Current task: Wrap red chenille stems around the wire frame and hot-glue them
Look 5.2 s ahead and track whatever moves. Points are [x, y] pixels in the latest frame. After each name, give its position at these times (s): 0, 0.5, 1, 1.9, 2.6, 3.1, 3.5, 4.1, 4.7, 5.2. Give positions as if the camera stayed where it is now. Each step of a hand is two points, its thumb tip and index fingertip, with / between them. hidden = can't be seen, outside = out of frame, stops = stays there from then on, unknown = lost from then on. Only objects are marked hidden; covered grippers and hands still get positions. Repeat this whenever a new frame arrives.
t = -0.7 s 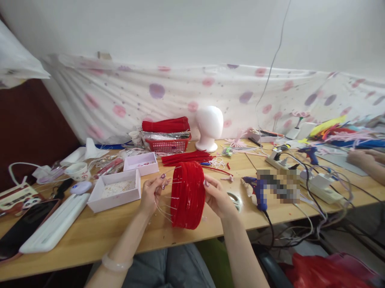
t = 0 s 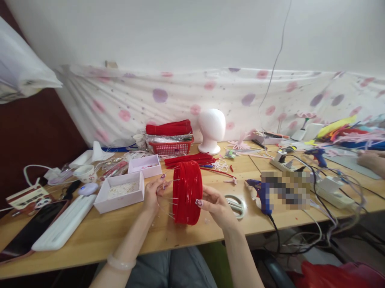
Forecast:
red chenille-wrapped round wire frame: [185, 193] [188, 196] [189, 198] [191, 192] [190, 198] [184, 195] [183, 194] [181, 193] [177, 193] [177, 193]
left hand: [165, 176]/[161, 186] [183, 181]/[167, 191] [194, 177]/[178, 191] [154, 166]/[166, 163] [162, 176]/[170, 177] [156, 182]/[163, 180] [155, 184]/[164, 181] [152, 184]/[160, 182] [153, 193]/[153, 200] [138, 205]/[135, 218]
right hand: [196, 203]/[191, 189] [225, 163]/[206, 161] [230, 169]/[203, 162] [210, 172]/[206, 173] [204, 169]/[209, 182] [210, 171]/[199, 174] [218, 174]/[202, 171] [212, 181]/[203, 174] [209, 172]/[208, 184] [192, 164]/[187, 164]

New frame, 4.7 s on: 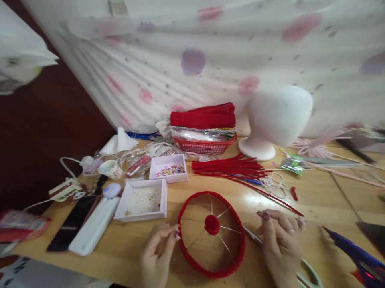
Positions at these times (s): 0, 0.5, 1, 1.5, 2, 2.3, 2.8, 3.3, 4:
single red chenille stem: hidden hidden hidden [287, 175] outside outside outside [246, 284] [243, 279]
left hand: [174, 234]/[174, 240] [157, 242]/[154, 250] [142, 242]/[145, 262] [129, 249]/outside [157, 251]/[156, 243] [151, 240]/[150, 251] [155, 237]/[152, 216] [197, 277]/[199, 263] [197, 270]/[201, 263]
right hand: [262, 218]/[256, 231] [229, 179]/[221, 176] [231, 172]/[233, 166] [283, 182]/[273, 175] [255, 266]/[249, 260] [248, 262]/[239, 256] [253, 260]/[253, 247] [223, 254]/[225, 265] [226, 255]/[227, 271]

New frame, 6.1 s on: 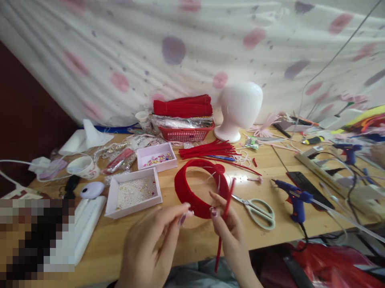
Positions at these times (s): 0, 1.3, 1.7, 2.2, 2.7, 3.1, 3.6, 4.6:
single red chenille stem: [223, 222] [221, 244] [218, 240] [216, 231] [211, 230] [206, 229] [213, 235] [211, 231]
left hand: [176, 219]/[178, 209] [193, 221]/[189, 217] [195, 226]/[198, 221] [201, 226]/[202, 217] [202, 227]/[203, 222] [201, 226]/[198, 219] [201, 232]/[203, 231] [199, 230]/[200, 234]
right hand: [214, 210]/[211, 195] [205, 235]/[195, 225] [209, 234]/[199, 226] [214, 229]/[204, 221] [213, 227]/[202, 223] [209, 229]/[198, 224] [209, 235]/[201, 237] [204, 229]/[201, 235]

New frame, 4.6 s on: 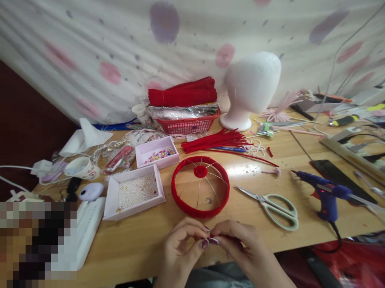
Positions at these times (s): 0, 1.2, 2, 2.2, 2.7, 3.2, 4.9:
single red chenille stem: [221, 238] [232, 227] [238, 229] [246, 226] [254, 213] [249, 205] [242, 251]
left hand: [207, 238]/[208, 241] [191, 213]/[192, 207] [198, 213]/[202, 212] [199, 213]/[203, 216] [199, 211]/[203, 216] [202, 211]/[204, 216] [196, 225]/[205, 226]
right hand: [213, 235]/[210, 241] [212, 217]/[211, 225] [220, 219]/[217, 224] [222, 217]/[218, 219] [231, 211]/[227, 214] [237, 208]/[230, 208] [315, 204]/[348, 203]

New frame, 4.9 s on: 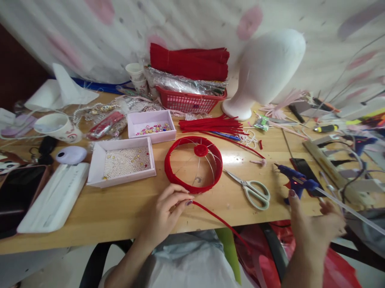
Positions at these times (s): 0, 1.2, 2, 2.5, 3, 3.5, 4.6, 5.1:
single red chenille stem: [225, 222] [217, 222] [217, 221] [217, 222] [217, 222] [218, 223] [226, 222] [211, 231]
blue hot glue gun: [298, 182] [225, 210] [223, 208] [223, 208] [224, 209] [226, 209] [301, 179] [298, 181]
left hand: [186, 199]/[194, 200] [185, 198]/[190, 200] [186, 199]/[191, 201] [187, 198]/[192, 200] [186, 199]/[192, 200] [186, 199]/[192, 200] [188, 201]/[191, 205] [200, 226]/[198, 227]
right hand: [289, 192]/[312, 193] [213, 206]/[219, 212] [210, 207]/[219, 210] [210, 206]/[218, 209] [211, 207]/[219, 210] [212, 206]/[219, 207] [292, 179]/[293, 191] [204, 228]/[198, 225]

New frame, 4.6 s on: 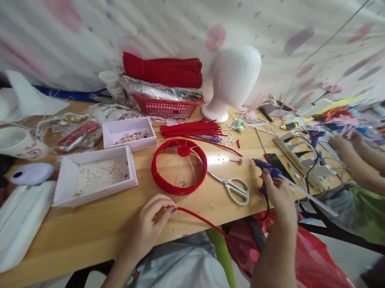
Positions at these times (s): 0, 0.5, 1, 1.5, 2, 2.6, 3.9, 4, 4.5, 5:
single red chenille stem: [208, 222] [193, 234] [191, 235] [207, 221] [206, 205] [204, 205] [212, 201] [212, 200] [207, 197] [212, 195]
left hand: [171, 207]/[175, 211] [182, 231]/[181, 233] [185, 244]/[179, 241] [177, 223]/[176, 212] [165, 223]/[160, 227] [168, 209]/[165, 217] [171, 191]/[172, 190] [172, 191]/[172, 190] [176, 190]/[177, 187] [179, 190]/[178, 187]
right hand: [264, 173]/[266, 184] [187, 233]/[181, 231] [200, 228]/[184, 233] [196, 220]/[193, 222] [189, 196]/[186, 198] [187, 196]/[186, 200] [192, 193]/[187, 197] [192, 193]/[187, 196] [194, 191]/[192, 193] [195, 189]/[195, 191]

